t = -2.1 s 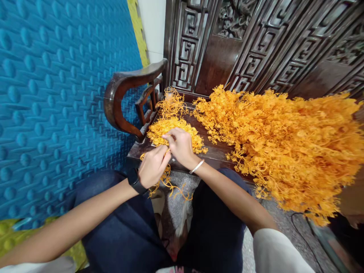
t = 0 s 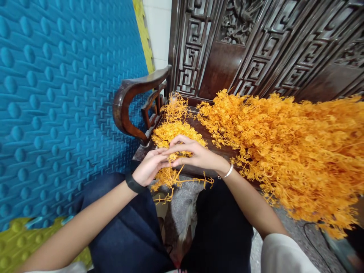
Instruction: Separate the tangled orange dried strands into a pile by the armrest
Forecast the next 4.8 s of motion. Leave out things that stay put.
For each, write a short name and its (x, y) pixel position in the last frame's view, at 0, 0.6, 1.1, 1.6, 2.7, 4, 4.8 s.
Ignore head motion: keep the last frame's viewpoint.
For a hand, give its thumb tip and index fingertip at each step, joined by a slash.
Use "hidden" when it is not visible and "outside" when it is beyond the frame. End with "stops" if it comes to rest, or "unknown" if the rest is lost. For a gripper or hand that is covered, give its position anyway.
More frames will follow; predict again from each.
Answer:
tangled orange branch: (169, 177) (167, 184) (165, 187) (169, 190) (176, 202) (170, 191) (169, 186)
left hand: (173, 156)/(174, 152) (177, 152)/(174, 148) (180, 156)/(182, 151) (184, 161)/(185, 158) (189, 167)/(186, 181) (176, 156)/(177, 160) (174, 153)/(173, 161)
right hand: (173, 168)/(163, 156) (173, 152)/(167, 148) (174, 161)/(167, 152) (176, 154)/(169, 151) (204, 124)/(205, 123) (180, 136)/(180, 147) (174, 149)/(177, 150)

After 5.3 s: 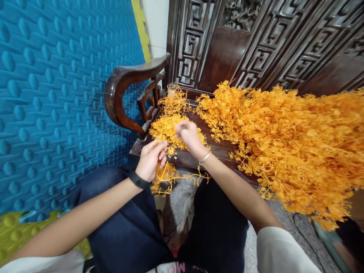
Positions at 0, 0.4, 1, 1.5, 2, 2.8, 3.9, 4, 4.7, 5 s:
tangled orange branch: (166, 174) (169, 190) (167, 189) (163, 185) (160, 178) (163, 177) (165, 193) (164, 193) (162, 188) (166, 186)
left hand: (171, 145)/(166, 155) (180, 164)/(176, 174) (178, 160)/(176, 168) (171, 153)/(171, 160) (162, 145)/(165, 148) (175, 151)/(172, 159) (184, 175)/(181, 176) (182, 173)/(180, 170) (182, 156)/(186, 157) (179, 125)/(189, 118)
right hand: (183, 122)/(185, 124) (204, 130)/(207, 129) (181, 134)/(177, 135) (172, 139)/(169, 139) (166, 147)/(165, 156) (164, 139)/(172, 141) (177, 137)/(177, 135) (176, 136)/(176, 134) (173, 134)/(171, 146) (188, 145)/(168, 157)

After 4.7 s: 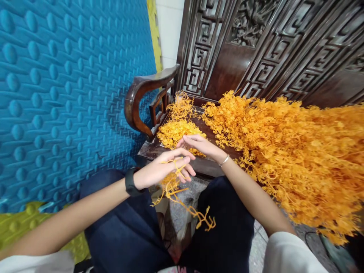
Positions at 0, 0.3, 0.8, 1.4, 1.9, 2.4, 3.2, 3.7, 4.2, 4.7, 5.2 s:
tangled orange branch: (172, 186) (180, 182) (187, 142) (180, 129) (187, 131) (187, 129) (178, 166) (173, 155) (174, 154) (175, 153) (183, 170)
left hand: (192, 158)/(194, 160) (194, 129)/(202, 124) (173, 108)/(168, 92) (168, 106)/(180, 111) (184, 117)/(182, 105) (171, 104)/(182, 108) (182, 145)/(188, 143) (184, 139)/(183, 146) (183, 135)/(180, 145) (180, 128)/(180, 138) (196, 146)/(191, 158)
right hand: (182, 138)/(179, 149) (198, 148)/(178, 158) (187, 140)/(183, 129) (179, 133)/(182, 105) (209, 107)/(200, 105) (203, 115)/(203, 117) (178, 148)/(178, 149) (185, 135)/(186, 134) (182, 132)/(184, 133) (183, 123)/(184, 125) (222, 113)/(222, 115)

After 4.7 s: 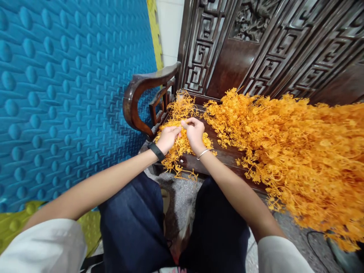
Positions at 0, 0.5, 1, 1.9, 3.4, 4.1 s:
tangled orange branch: (175, 153) (182, 171) (178, 154) (180, 151) (180, 178) (182, 165)
left hand: (180, 128)/(179, 137) (196, 146)/(191, 158) (185, 132)/(183, 141) (185, 133)/(183, 139) (198, 153)/(193, 162) (198, 147)/(196, 148)
right hand: (183, 122)/(183, 124) (224, 112)/(223, 113) (205, 125)/(212, 121) (193, 127)/(192, 133) (223, 114)/(220, 115) (206, 131)/(202, 129)

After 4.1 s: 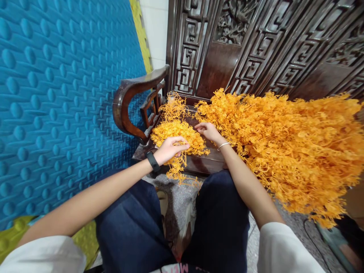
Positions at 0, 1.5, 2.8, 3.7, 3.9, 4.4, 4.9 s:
tangled orange branch: (177, 165) (177, 170) (167, 153) (174, 154) (176, 155) (177, 154) (176, 162)
left hand: (191, 147)/(189, 148) (189, 144)/(179, 155) (169, 124)/(168, 133) (178, 130)/(182, 124) (180, 129)/(182, 130) (184, 125)/(183, 129) (188, 132)/(190, 137)
right hand: (198, 131)/(194, 129) (214, 106)/(212, 114) (178, 140)/(174, 138) (179, 129)/(180, 127) (180, 128)/(183, 127) (182, 122)/(184, 125) (213, 113)/(213, 114)

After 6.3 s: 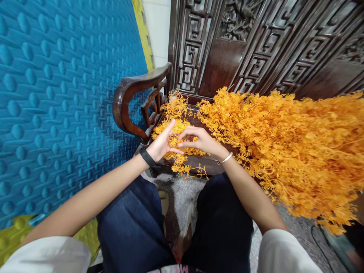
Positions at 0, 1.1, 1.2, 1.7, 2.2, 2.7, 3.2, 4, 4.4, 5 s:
tangled orange branch: (179, 154) (178, 155) (179, 156) (178, 156) (178, 156) (180, 162) (177, 160) (176, 161) (173, 164) (175, 165)
left hand: (176, 121)/(183, 134) (180, 138)/(181, 137) (179, 140)/(180, 142) (177, 133)/(176, 138) (176, 142)/(177, 148) (184, 147)/(188, 147) (169, 127)/(178, 144) (180, 137)/(175, 147) (173, 137)/(174, 147) (170, 135)/(174, 147)
right hand: (179, 147)/(179, 143) (182, 134)/(184, 131) (182, 132)/(184, 129) (181, 123)/(178, 119) (190, 115)/(185, 110) (187, 126)/(190, 123) (188, 123)/(189, 124) (177, 132)/(184, 130) (199, 122)/(202, 122) (192, 128)/(192, 122)

